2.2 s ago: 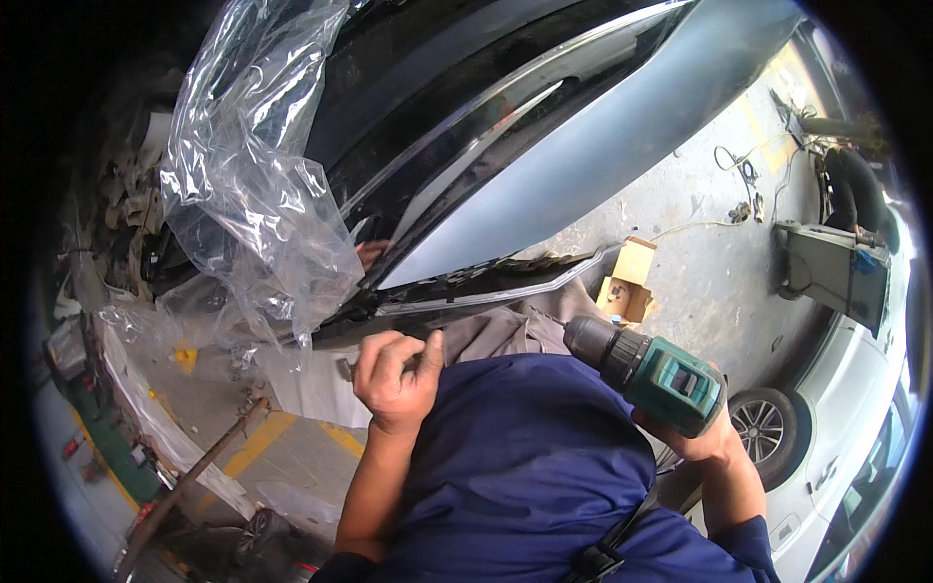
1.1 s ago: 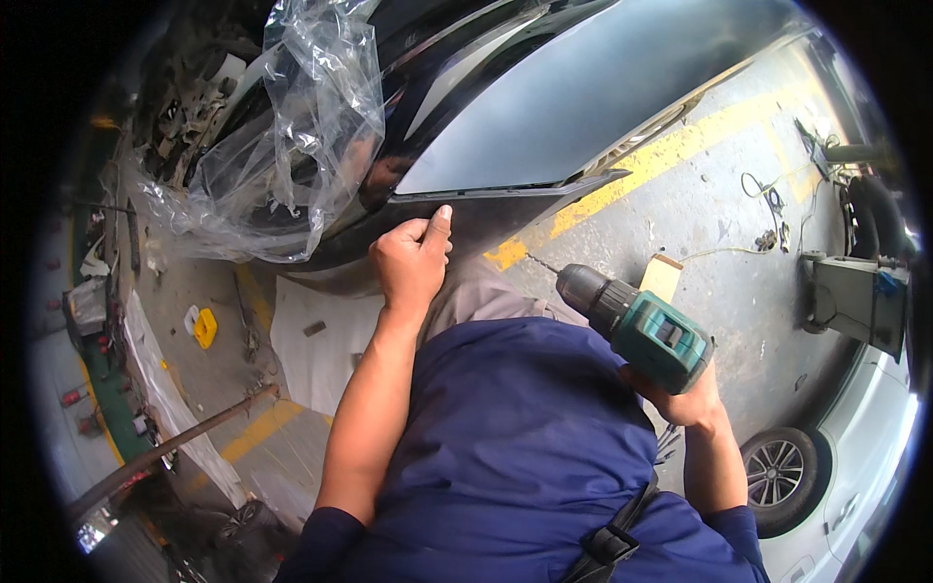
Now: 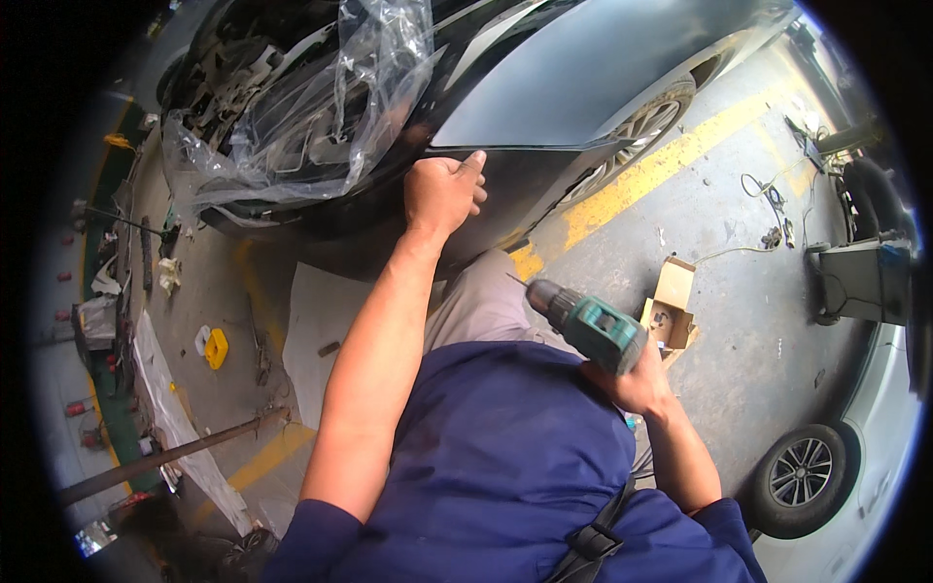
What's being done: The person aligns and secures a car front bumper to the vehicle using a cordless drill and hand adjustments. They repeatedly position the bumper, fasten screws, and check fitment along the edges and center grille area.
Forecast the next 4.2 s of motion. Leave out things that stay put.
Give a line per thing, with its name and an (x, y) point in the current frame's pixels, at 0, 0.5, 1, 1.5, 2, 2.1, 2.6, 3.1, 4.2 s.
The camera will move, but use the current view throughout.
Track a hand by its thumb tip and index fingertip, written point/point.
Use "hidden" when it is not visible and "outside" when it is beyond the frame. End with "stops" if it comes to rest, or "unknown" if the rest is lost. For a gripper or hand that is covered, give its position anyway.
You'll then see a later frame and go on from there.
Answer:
teal cordless drill with twist bit: (595, 326) (616, 351) (589, 352) (614, 359) (628, 352) (655, 326) (656, 164) (662, 176) (656, 177)
black car front bumper: (474, 204) (439, 210) (467, 198) (489, 202) (489, 199) (493, 199) (490, 200) (488, 201) (482, 206)
left hand: (485, 154)/(478, 185) (379, 205)/(303, 227) (439, 155)/(318, 202) (471, 176)/(421, 147) (468, 178)/(440, 145) (468, 176)/(439, 145) (465, 174)/(438, 148) (462, 167)/(431, 141) (467, 165)/(433, 161)
right hand: (587, 365)/(585, 342) (610, 385)/(607, 356) (588, 378)/(583, 353) (595, 390)/(595, 364) (603, 384)/(606, 361) (623, 362)/(625, 316) (657, 172)/(639, 134) (667, 184)/(648, 146) (652, 182)/(644, 152)

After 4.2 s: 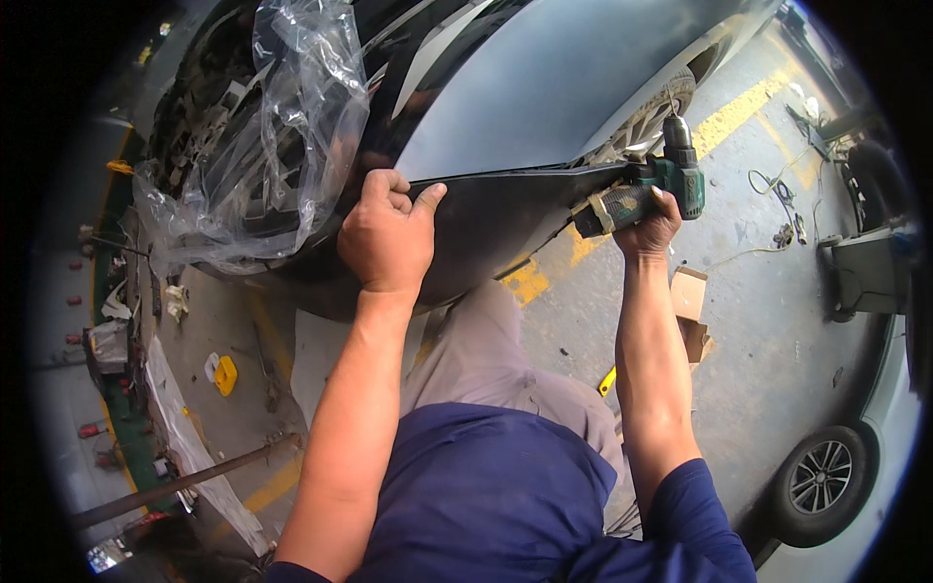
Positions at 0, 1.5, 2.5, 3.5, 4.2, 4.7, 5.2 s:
teal cordless drill with twist bit: (659, 185) (647, 223) (551, 212) (540, 207) (546, 211) (520, 191) (518, 179)
black car front bumper: (464, 233) (463, 229) (517, 207) (523, 205) (533, 197) (519, 206) (527, 189)
left hand: (441, 190)/(402, 189) (446, 247)/(428, 230) (457, 253)/(433, 245) (454, 255)/(430, 249) (455, 254)/(429, 243) (449, 251)/(430, 244) (451, 245)/(433, 235)
right hand: (656, 191)/(644, 157) (629, 293)/(620, 244) (552, 254)/(545, 225) (543, 242)/(534, 201) (555, 250)/(544, 215) (531, 213)/(525, 184) unknown

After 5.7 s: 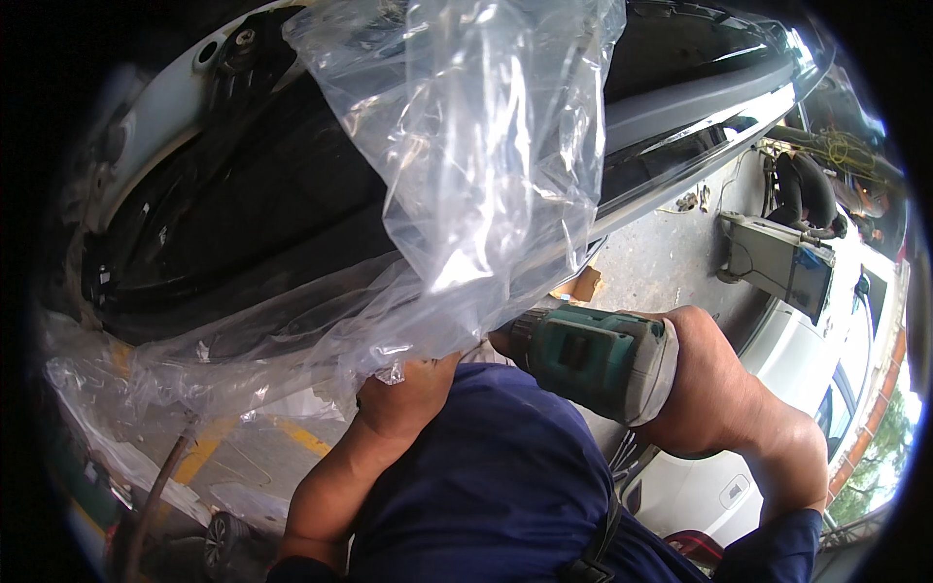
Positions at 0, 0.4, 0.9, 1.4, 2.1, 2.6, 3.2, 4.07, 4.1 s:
teal cordless drill with twist bit: (590, 357) (591, 340) (583, 339) (582, 340) (578, 349) (585, 360) (558, 368) (613, 364) (605, 359)
black car front bumper: (554, 289) (552, 285) (468, 322) (465, 320) (471, 323) (475, 325) (467, 315) (479, 295) (475, 296)
left hand: (470, 334)/(448, 318) (474, 335)/(451, 316) (467, 330)/(453, 317) (464, 329)/(451, 316) (473, 334)/(464, 304) (479, 330)/(455, 311) (468, 333)/(451, 312) (460, 321)/(443, 302) (461, 319)/(444, 301)
right hand: (610, 409)/(607, 367) (619, 405)/(611, 347) (614, 395)/(612, 354) (598, 397)/(603, 348) (586, 398)/(580, 358) (593, 410)/(590, 374) (561, 407)/(558, 351) (617, 417)/(613, 383) (612, 412)/(607, 378)

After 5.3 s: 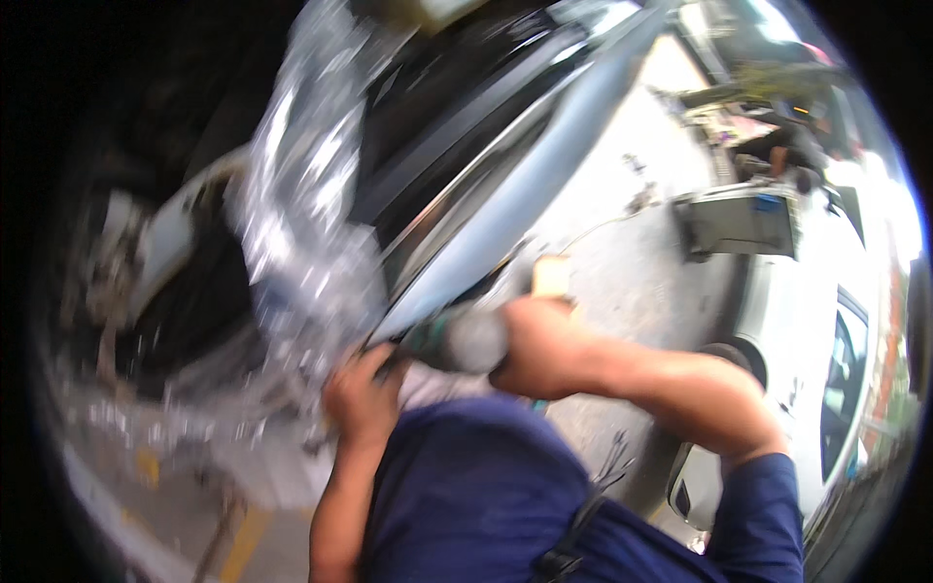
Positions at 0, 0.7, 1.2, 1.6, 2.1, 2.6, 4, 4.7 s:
teal cordless drill with twist bit: (459, 341) (458, 328) (620, 351) (613, 351) (599, 361) (588, 355) (501, 382) (501, 382)
black car front bumper: (401, 361) (411, 368) (432, 319) (442, 322) (448, 321) (448, 321) (385, 356) (388, 344)
left hand: (404, 363)/(389, 349) (396, 358)/(378, 354) (382, 343)/(377, 322) (374, 352)/(370, 319) (322, 403)/(286, 389) (310, 389)/(274, 389) (313, 400)/(259, 407) (364, 348)/(328, 349)
right hand: (509, 374)/(511, 359) (478, 367)/(476, 349) (579, 378)/(572, 344) (573, 364)/(571, 345) (567, 341)/(563, 339) (562, 341)/(558, 344) (496, 296)/(489, 251) (479, 254)/(477, 233)

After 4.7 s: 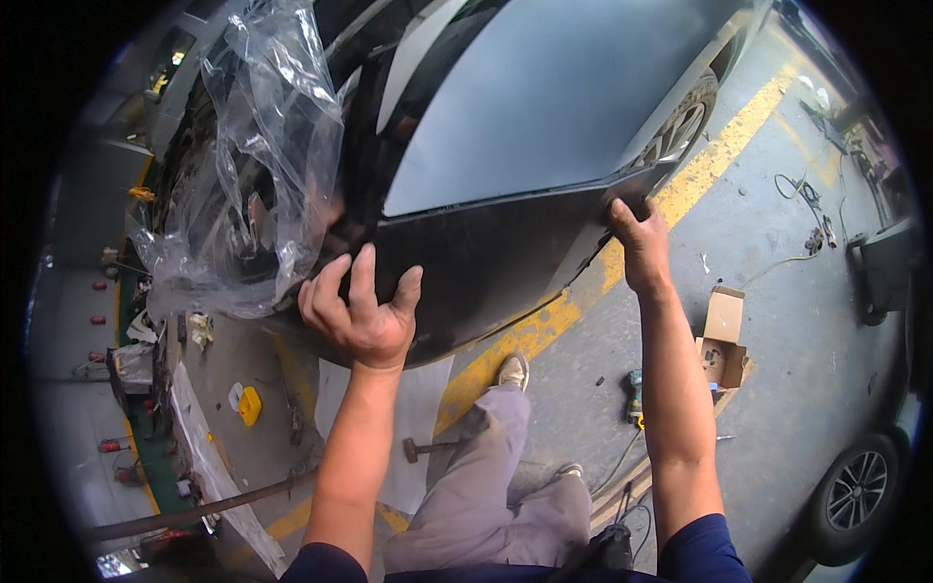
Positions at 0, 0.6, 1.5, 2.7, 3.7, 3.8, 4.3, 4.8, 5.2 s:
black car front bumper: (459, 277) (457, 274) (449, 282) (453, 285) (415, 291) (418, 293) (449, 282) (478, 272) (502, 273)
left hand: (421, 267)/(367, 248) (427, 282)/(368, 251) (410, 265)/(382, 249) (428, 245)/(402, 244) (401, 276)/(393, 305) (400, 272)/(394, 307) (422, 248)/(417, 288) (442, 232)/(445, 280) (481, 224)/(476, 270)
right hand: (609, 200)/(615, 190) (632, 204)/(681, 181) (506, 240)/(508, 195) (476, 212)/(522, 229) (437, 229)/(486, 271) (436, 227)/(485, 269) (507, 211)/(531, 249) (547, 211)/(571, 241) (536, 218)/(580, 235)

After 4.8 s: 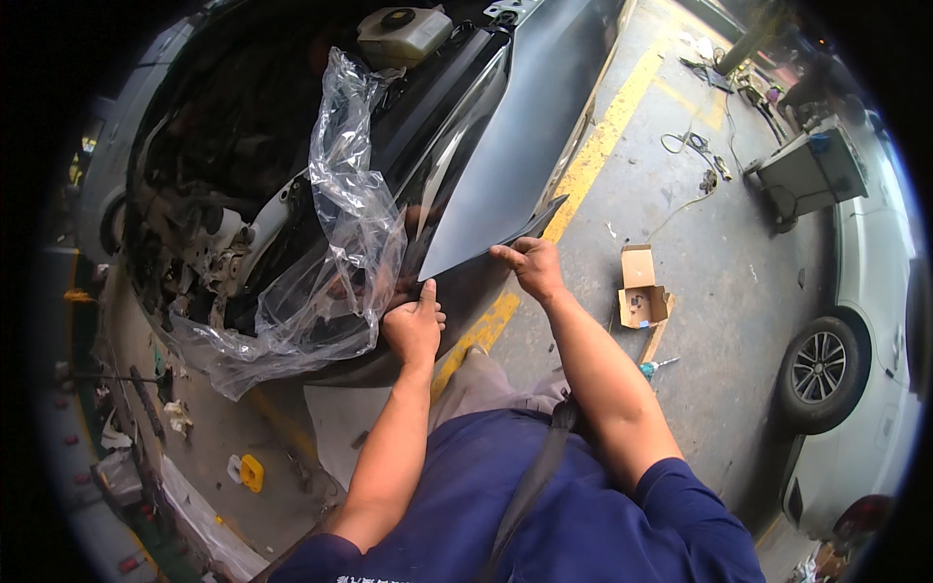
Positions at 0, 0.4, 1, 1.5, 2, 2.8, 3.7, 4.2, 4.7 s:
black car front bumper: (461, 299) (472, 297) (475, 294) (477, 291) (472, 293) (475, 289) (476, 287) (455, 303) (413, 332)
left hand: (432, 280)/(437, 309) (452, 268)/(453, 297) (451, 268)/(448, 296) (452, 265)/(451, 295) (450, 269)/(451, 299) (444, 269)/(442, 297) (451, 270)/(453, 296) (411, 286)/(423, 303) (417, 418)/(442, 413)
right hand: (491, 250)/(508, 263) (486, 257)/(513, 258) (504, 248)/(553, 210) (506, 245)/(537, 217) (506, 238)/(522, 212) (532, 200)/(525, 217) (538, 192)/(543, 204) (486, 273)/(492, 267) (446, 290)/(465, 268)

